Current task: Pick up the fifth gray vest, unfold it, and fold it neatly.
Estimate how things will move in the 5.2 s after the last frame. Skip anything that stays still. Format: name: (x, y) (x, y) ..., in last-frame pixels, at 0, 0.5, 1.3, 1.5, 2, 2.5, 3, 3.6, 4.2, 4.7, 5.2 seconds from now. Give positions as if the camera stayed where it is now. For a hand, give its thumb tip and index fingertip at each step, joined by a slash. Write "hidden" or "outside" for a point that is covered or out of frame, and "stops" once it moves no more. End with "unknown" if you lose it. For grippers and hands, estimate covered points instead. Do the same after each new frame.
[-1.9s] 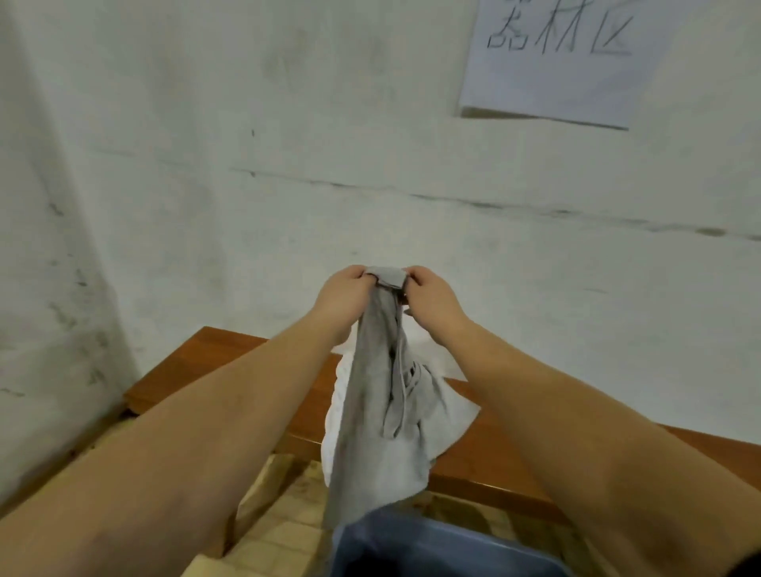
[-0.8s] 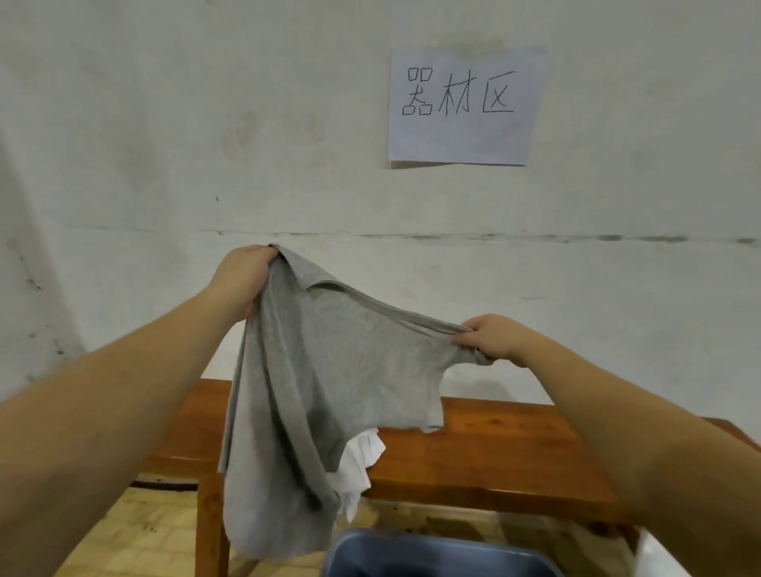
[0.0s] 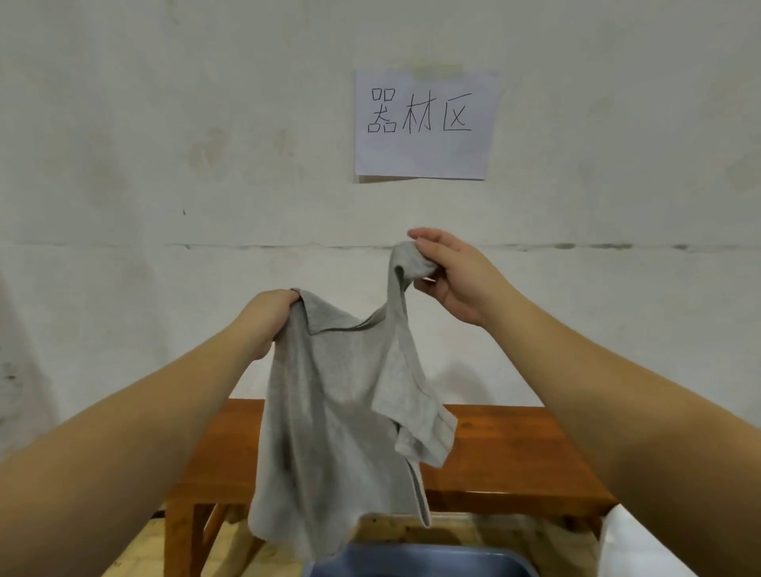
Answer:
gray vest: (345, 416) (405, 435) (414, 408) (418, 421) (409, 434) (414, 454) (401, 455) (399, 467) (413, 485) (427, 450) (412, 472)
left hand: (300, 296)/(306, 306) (384, 346)/(388, 350) (352, 229)/(358, 219) (348, 234)/(354, 231) (364, 232)/(373, 232) (407, 274)/(417, 276) (381, 267)/(396, 271) (355, 271)/(364, 270) (385, 348)/(389, 356) (403, 433)/(398, 405) (357, 385)/(366, 393)
right hand: (416, 243)/(409, 236) (422, 212)/(419, 199) (497, 230)/(493, 221) (500, 225)/(495, 231) (461, 236)/(460, 245) (418, 263)/(426, 271) (415, 460)/(409, 451) (445, 412)/(437, 399) (427, 390)/(414, 383) (439, 366)/(427, 361) (471, 370)/(460, 370)

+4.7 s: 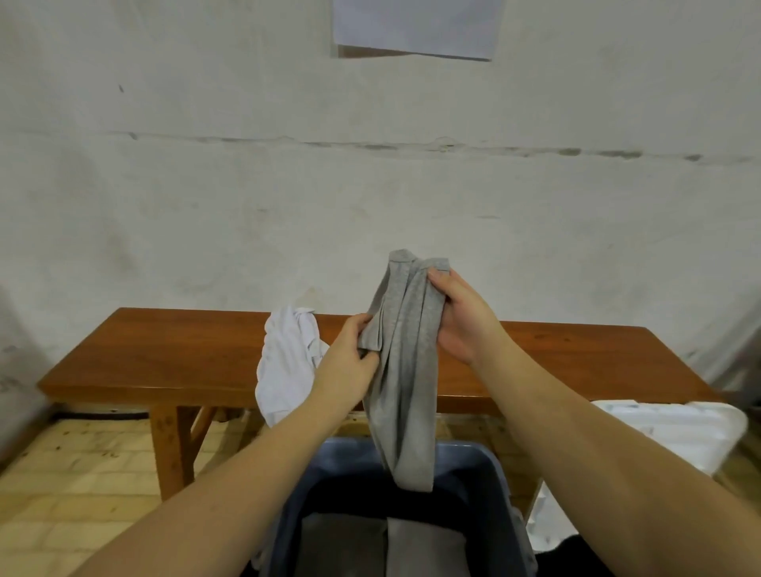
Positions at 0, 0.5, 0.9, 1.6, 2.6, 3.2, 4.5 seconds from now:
gray vest: (407, 357) (390, 377) (379, 380) (377, 370) (387, 328) (413, 335) (427, 292)
left hand: (383, 341)/(378, 313) (334, 292)/(344, 300) (260, 262)/(269, 269) (247, 292)/(260, 280) (236, 209)/(240, 213) (429, 166)/(449, 170) (340, 251)/(338, 255)
right hand: (424, 272)/(411, 268) (458, 279)/(445, 279) (516, 289)/(505, 292) (517, 307)/(510, 292) (556, 245)/(541, 244) (421, 190)/(421, 182) (456, 176)/(476, 174)

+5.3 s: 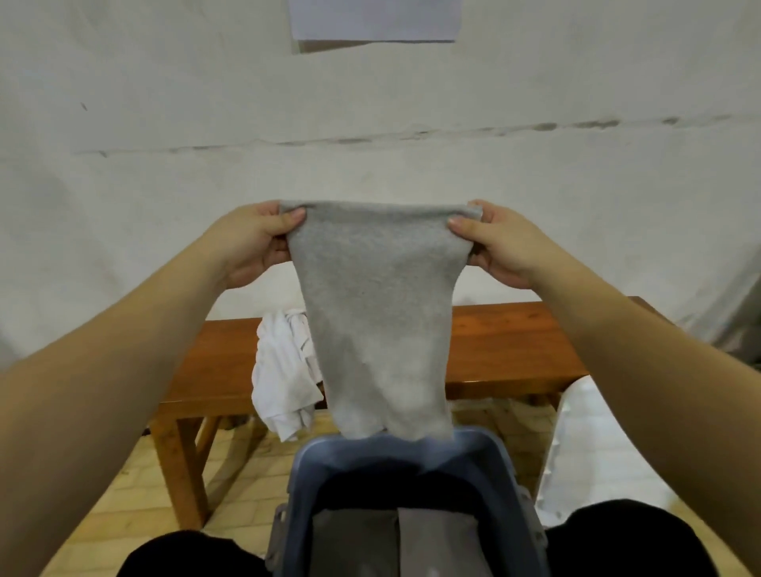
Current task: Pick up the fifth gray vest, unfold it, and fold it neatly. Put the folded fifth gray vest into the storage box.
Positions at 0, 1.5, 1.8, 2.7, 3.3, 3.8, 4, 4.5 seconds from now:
gray vest: (380, 312) (398, 307) (398, 331) (399, 353) (399, 419) (376, 518) (364, 496) (355, 557)
left hand: (307, 215)/(320, 216) (364, 245)/(366, 245) (359, 323)/(362, 320) (371, 366)/(359, 369) (358, 436)/(360, 435) (333, 507)/(336, 511) (323, 508)/(321, 508) outside
right hand: (447, 223)/(452, 223) (436, 242)/(432, 245) (440, 313)/(432, 310) (428, 366)/(447, 371) (441, 441)/(437, 446) (415, 511)/(416, 518) (401, 497)/(401, 498) outside

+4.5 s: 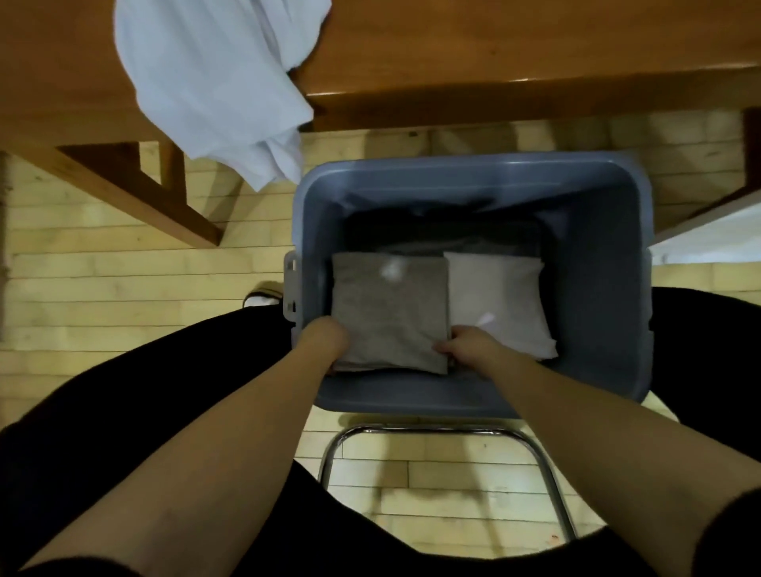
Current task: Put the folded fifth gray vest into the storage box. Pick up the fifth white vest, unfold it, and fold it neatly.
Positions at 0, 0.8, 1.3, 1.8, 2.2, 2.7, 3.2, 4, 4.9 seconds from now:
white vest: (220, 65) (220, 65) (220, 65) outside outside outside outside outside hidden
left hand: (336, 341)/(333, 344) (315, 241)/(323, 247) (274, 141)/(218, 64) outside/(18, 66) (116, 52)/(90, 2) (214, 115)/(229, 48) outside outside unknown
right hand: (434, 348)/(437, 345) (423, 276)/(421, 281) (313, 76)/outside outside (312, 1)/outside outside (442, 120)/(441, 127) (386, 135)/(380, 138) unknown

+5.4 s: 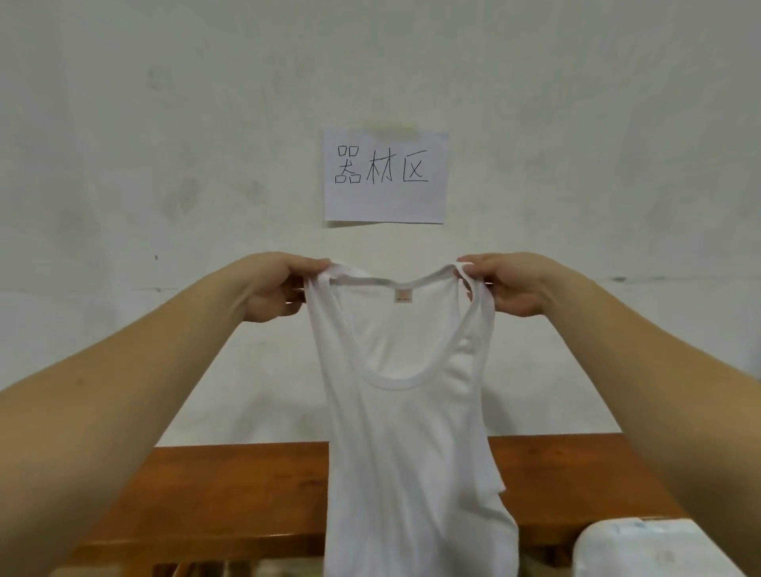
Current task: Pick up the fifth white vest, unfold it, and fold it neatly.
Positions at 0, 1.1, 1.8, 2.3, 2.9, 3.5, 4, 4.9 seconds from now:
white vest: (407, 440) (384, 476) (405, 479) (413, 473) (374, 502) (368, 496) (367, 521) (370, 537)
left hand: (330, 270)/(329, 274) (325, 315)/(334, 309) (337, 321)/(341, 313) (331, 300)/(329, 307) (380, 334)/(383, 337) (347, 323)/(353, 328) (327, 336)/(333, 340) (360, 346)/(363, 343)
right hand: (462, 273)/(453, 269) (450, 348)/(444, 323) (446, 301)/(455, 305) (444, 288)/(447, 301) (386, 320)/(386, 323) (379, 518)/(383, 507) (423, 483)/(417, 519) (355, 501)/(346, 490)

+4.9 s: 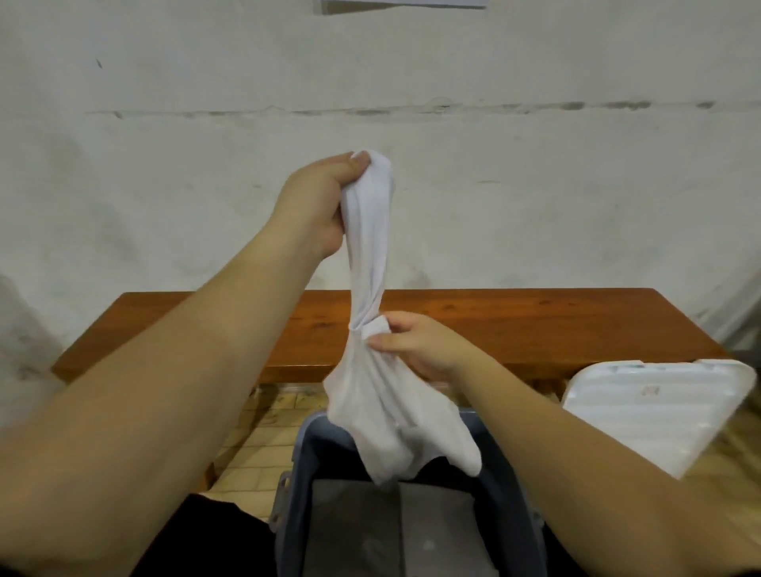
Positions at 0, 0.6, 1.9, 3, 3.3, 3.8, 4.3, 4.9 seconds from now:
white vest: (380, 369) (390, 409) (403, 397) (401, 346) (400, 351) (402, 323) (406, 295) (395, 316)
left hand: (369, 166)/(373, 163) (383, 385)/(393, 390) (364, 395)/(365, 386) (243, 270)/(258, 268) (252, 274)/(266, 270) (260, 243)/(260, 255) (237, 176)/(245, 177) (422, 159)/(446, 159)
right hand: (365, 337)/(356, 328) (412, 329)/(398, 317) (441, 335)/(427, 325) (554, 273)/(544, 273) (547, 276)/(538, 268) (560, 253)/(556, 263) (588, 190)/(587, 195) (423, 171)/(424, 169)

